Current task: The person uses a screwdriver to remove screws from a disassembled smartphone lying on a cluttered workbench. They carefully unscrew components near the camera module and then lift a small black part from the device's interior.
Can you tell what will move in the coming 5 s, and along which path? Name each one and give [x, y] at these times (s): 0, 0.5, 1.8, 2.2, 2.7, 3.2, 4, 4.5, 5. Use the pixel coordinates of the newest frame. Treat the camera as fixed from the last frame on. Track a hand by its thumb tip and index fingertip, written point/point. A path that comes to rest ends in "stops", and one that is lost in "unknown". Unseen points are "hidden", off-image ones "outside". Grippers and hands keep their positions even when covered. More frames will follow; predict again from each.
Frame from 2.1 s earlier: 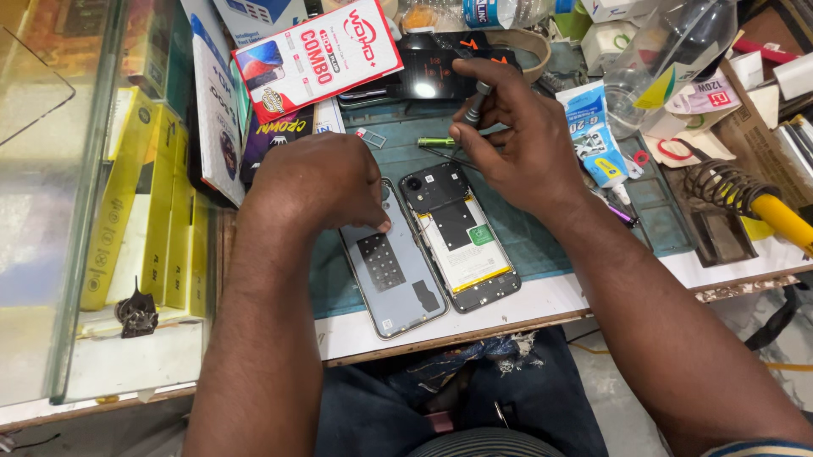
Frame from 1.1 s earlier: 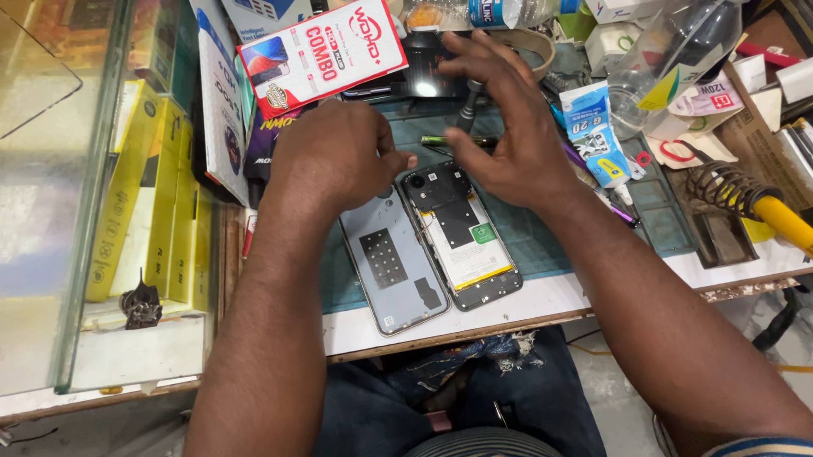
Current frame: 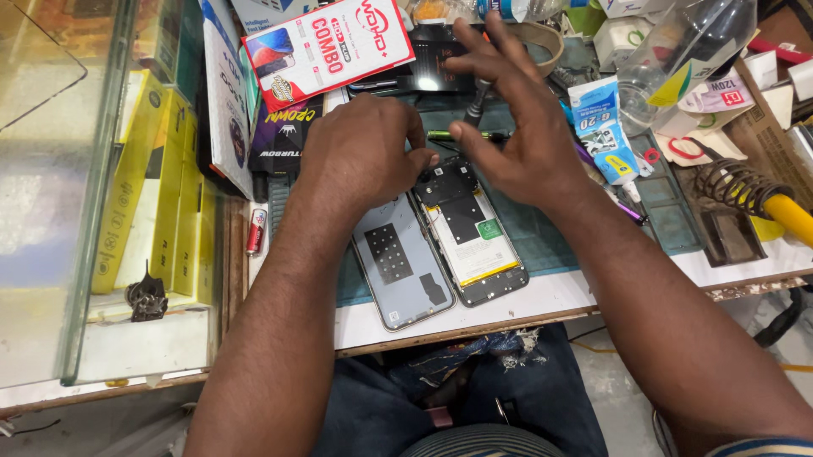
grey precision screwdriver: [475, 110] [475, 114] [477, 113] [486, 105] [494, 107] [491, 111] [490, 115] [490, 117] [483, 120]
left hand: [433, 164]/[410, 150] [435, 159]/[416, 147] [436, 162]/[413, 148] [438, 172]/[422, 148] [389, 198]/[385, 186] [377, 221]/[374, 203] [378, 225]/[372, 198] [384, 221]/[374, 200] [414, 199]/[380, 178]
right hand: [461, 133]/[453, 69] [470, 140]/[454, 67] [460, 133]/[461, 50] [473, 124]/[490, 38] [473, 125]/[484, 47] [470, 129]/[482, 58] [470, 136]/[477, 68] [478, 129]/[471, 62] [463, 135]/[461, 73]

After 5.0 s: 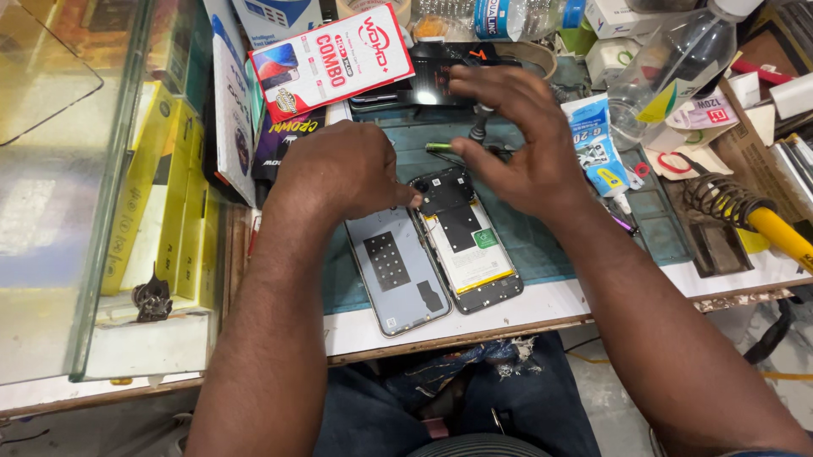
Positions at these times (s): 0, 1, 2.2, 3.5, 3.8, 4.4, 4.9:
grey precision screwdriver: [478, 132] [474, 136] [484, 128] [482, 125] [488, 123] [483, 126] [491, 118]
left hand: [412, 208]/[379, 188] [437, 184]/[415, 166] [441, 181]/[417, 165] [437, 187]/[427, 157] [438, 189]/[427, 158] [439, 189]/[427, 159] [444, 187]/[436, 169]
right hand: [459, 146]/[457, 88] [483, 144]/[459, 79] [486, 146]/[464, 86] [477, 151]/[472, 68] [478, 145]/[476, 63] [475, 147]/[470, 68] [477, 138]/[492, 51]

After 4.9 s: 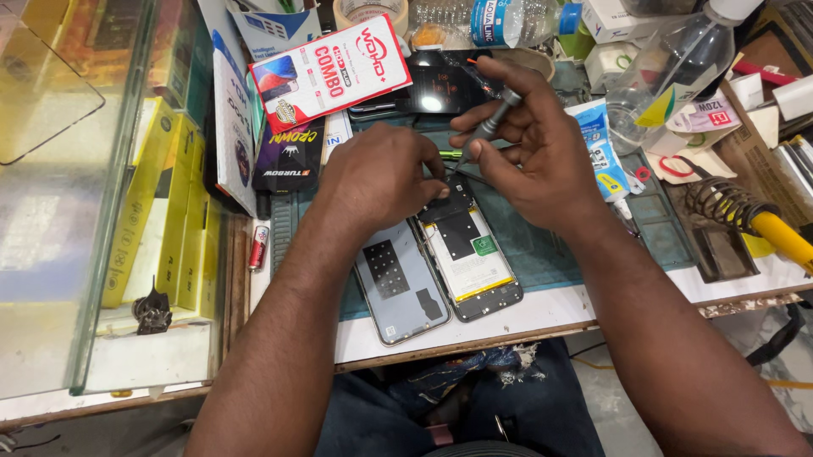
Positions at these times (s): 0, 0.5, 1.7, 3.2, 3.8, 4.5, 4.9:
grey precision screwdriver: [486, 128] [492, 126] [480, 146] [485, 155] [487, 157] [500, 140] [503, 146]
left hand: [442, 197]/[434, 179] [397, 227]/[388, 224] [408, 221]/[389, 201] [420, 205]/[406, 187] [423, 202]/[408, 181] [463, 201]/[444, 192] [381, 228]/[368, 206]
right hand: [473, 148]/[486, 63] [476, 144]/[493, 60] [463, 169]/[460, 105] [484, 169]/[456, 122] [476, 180]/[459, 105] [485, 156]/[508, 55] [495, 158]/[474, 106]

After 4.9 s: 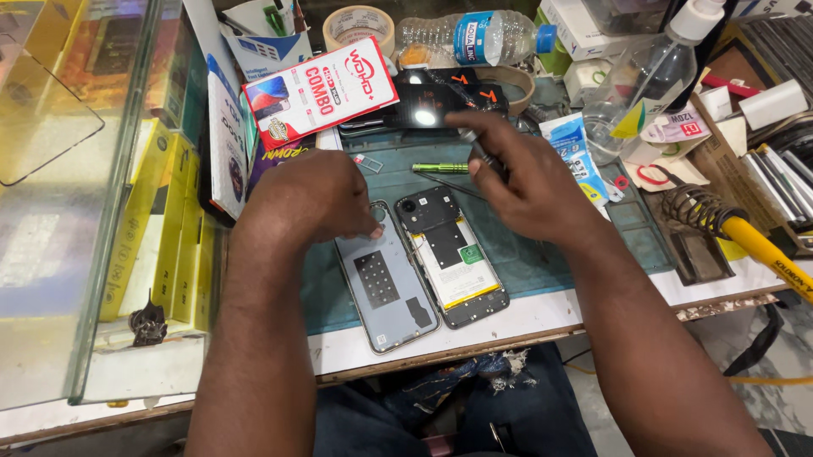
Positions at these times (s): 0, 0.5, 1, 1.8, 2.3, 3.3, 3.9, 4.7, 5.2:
grey precision screwdriver: [484, 155] [483, 167] [479, 202] [471, 194] [478, 189] [489, 193] [485, 199] [486, 216] [486, 223]
left hand: [370, 236]/[357, 216] [388, 226]/[385, 212] [404, 224]/[407, 194] [397, 222]/[407, 197] [428, 239]/[405, 200] [427, 233]/[399, 199] [430, 245]/[409, 199] [371, 188]/[390, 168] [368, 187]/[379, 177]
right hand: [477, 166]/[455, 117] [476, 177]/[455, 138] [455, 256]/[439, 206] [445, 216]/[449, 197] [449, 206]/[451, 194] [461, 221]/[442, 181] [466, 220]/[447, 192] [475, 236]/[468, 217] [478, 235]/[462, 219]

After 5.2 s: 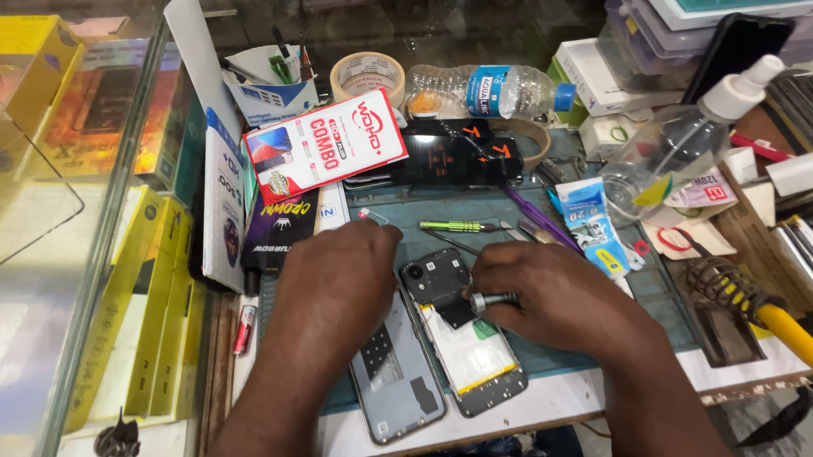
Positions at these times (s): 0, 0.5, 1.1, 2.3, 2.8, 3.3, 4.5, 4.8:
grey precision screwdriver: [502, 300] [499, 301] [497, 294] [487, 279] [482, 288] [477, 296] [480, 290] [485, 275]
black motherboard cover with camera lens: [438, 279] [436, 276] [441, 278] [445, 273] [443, 273] [442, 273] [449, 265] [433, 269]
left hand: [376, 259]/[388, 246] [389, 275]/[394, 260] [439, 338]/[419, 258] [434, 282]/[433, 271] [445, 315]/[425, 263] [447, 318]/[420, 267] [448, 312]/[426, 260] [429, 307]/[435, 246]
right hand: [493, 313]/[476, 293] [491, 312]/[478, 296] [488, 311]/[482, 288] [469, 295]/[455, 263] [473, 302]/[463, 279] [468, 293]/[461, 276] [479, 287]/[470, 269] [478, 292]/[460, 260]

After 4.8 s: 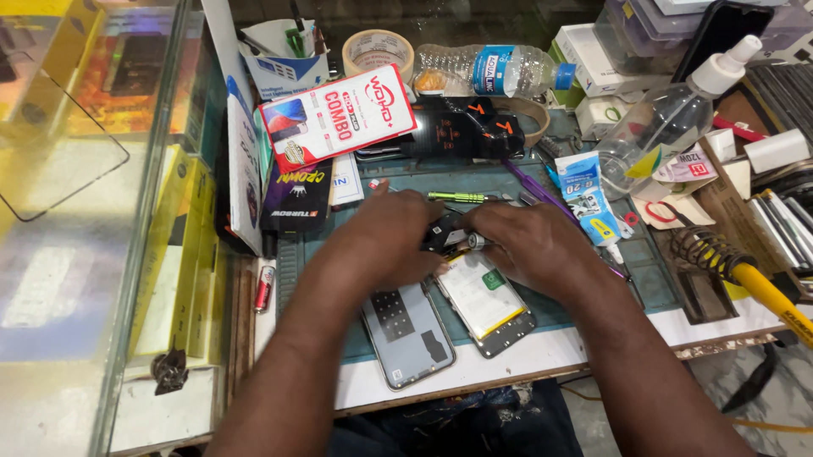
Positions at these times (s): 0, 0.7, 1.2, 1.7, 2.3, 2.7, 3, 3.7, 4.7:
grey precision screwdriver: [492, 240] [491, 247] [488, 253] [487, 253] [484, 263] [485, 258] [494, 268] [513, 293] [564, 165]
black motherboard cover with camera lens: [443, 234] [442, 241] [456, 237] [456, 238] [455, 248] [458, 247] [452, 243] [455, 258] [454, 236]
opened smartphone with white battery: [473, 284] [473, 287] [479, 291] [476, 293] [487, 296] [490, 295] [488, 291] [483, 254] [483, 254]
left hand: [440, 267]/[446, 212] [394, 233]/[432, 221] [459, 301]/[432, 238] [458, 301]/[434, 240] [459, 304]/[432, 242] [461, 301]/[434, 242] [455, 297]/[427, 235] [405, 237]/[419, 234] [429, 216]/[420, 215]
right hand: [485, 256]/[469, 226] [485, 261]/[464, 231] [484, 261]/[476, 237] [486, 248]/[473, 237] [480, 248]/[466, 237] [479, 248]/[471, 234] [491, 259]/[465, 241] [519, 297]/[490, 276] [538, 158]/[523, 171]

